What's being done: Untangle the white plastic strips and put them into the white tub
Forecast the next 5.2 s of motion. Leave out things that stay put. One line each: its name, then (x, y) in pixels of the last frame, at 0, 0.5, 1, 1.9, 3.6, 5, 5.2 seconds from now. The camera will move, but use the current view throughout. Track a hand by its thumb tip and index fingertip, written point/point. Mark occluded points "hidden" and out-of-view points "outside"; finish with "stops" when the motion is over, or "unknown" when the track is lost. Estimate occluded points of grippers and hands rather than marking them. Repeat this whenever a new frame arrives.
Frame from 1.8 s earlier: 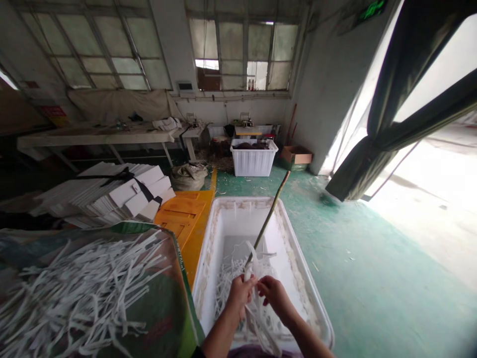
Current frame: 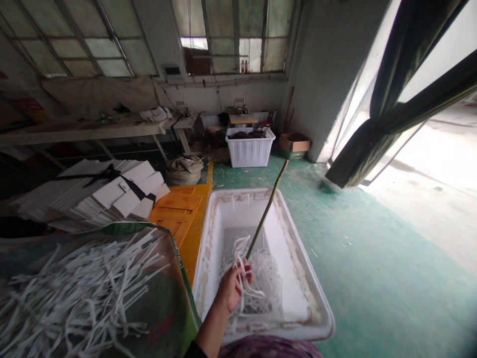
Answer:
small bunch of white plastic strips: (241, 278) (240, 270) (241, 278) hidden (211, 284) (254, 270) (253, 277)
left hand: (244, 268)/(245, 263) (245, 262)/(244, 263) (247, 270)/(246, 273) unknown

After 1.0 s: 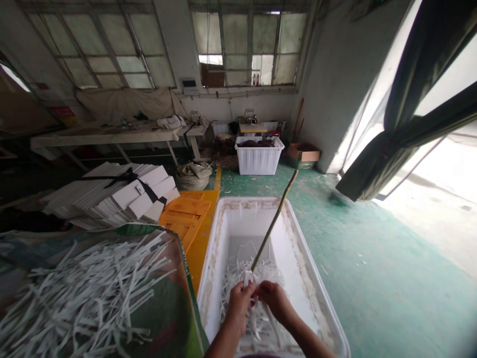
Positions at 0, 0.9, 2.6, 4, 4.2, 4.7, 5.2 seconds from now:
small bunch of white plastic strips: (250, 290) hidden (219, 294) (263, 283) (262, 290) (266, 294) (263, 297)
right hand: (258, 290)/(259, 299) (312, 281)/(313, 282) unknown

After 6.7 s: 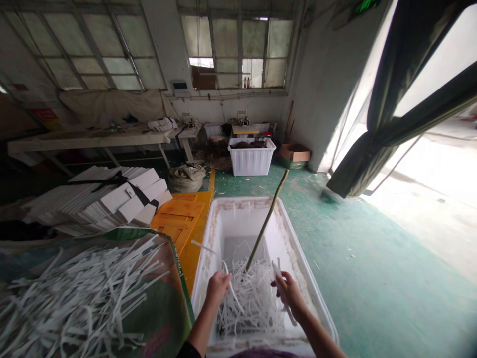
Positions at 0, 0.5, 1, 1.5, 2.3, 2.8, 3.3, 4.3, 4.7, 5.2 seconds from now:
small bunch of white plastic strips: (225, 276) (251, 275) (237, 277) (238, 281) (242, 282) (246, 279) (242, 284) (217, 279) (235, 272) (251, 280)
left hand: (227, 273)/(225, 274) (257, 276)/(258, 285) (238, 271)/(236, 281) (244, 275)/(241, 284) (238, 269)/(241, 272) (246, 274)/(245, 274) (239, 270)/(237, 277) (215, 255)/(210, 265) (237, 262)/(239, 263) (255, 276)/(256, 281)
right hand: (276, 275)/(277, 278) (260, 277)/(257, 290) (268, 273)/(268, 281) (281, 268)/(280, 276) (260, 269)/(262, 275) (258, 279)/(262, 284) (266, 269)/(268, 280) unknown

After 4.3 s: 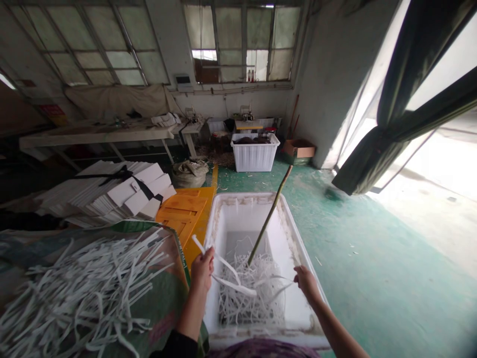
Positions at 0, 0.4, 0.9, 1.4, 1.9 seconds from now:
small bunch of white plastic strips: (220, 271) (237, 264) (252, 272) (250, 270) (249, 263)
left hand: (218, 247)/(213, 257) (239, 254)/(241, 256) (257, 269)/(257, 273) (252, 268)/(248, 278) (256, 267)/(254, 272)

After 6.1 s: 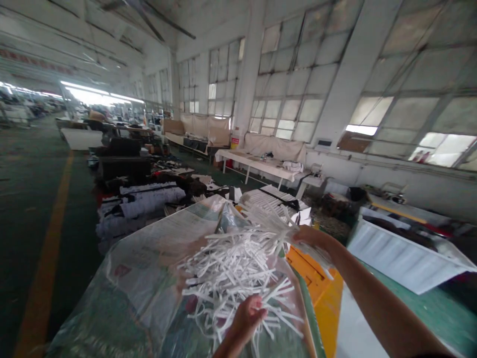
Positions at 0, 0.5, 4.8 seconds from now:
large bundle of white plastic strips: (292, 235) (260, 305) (252, 267)
left hand: (265, 310)/(262, 302) (262, 290)/(263, 297) (255, 245)/(255, 249)
right hand: (296, 240)/(293, 240) (266, 317)/(260, 321) (257, 282)/(251, 270)

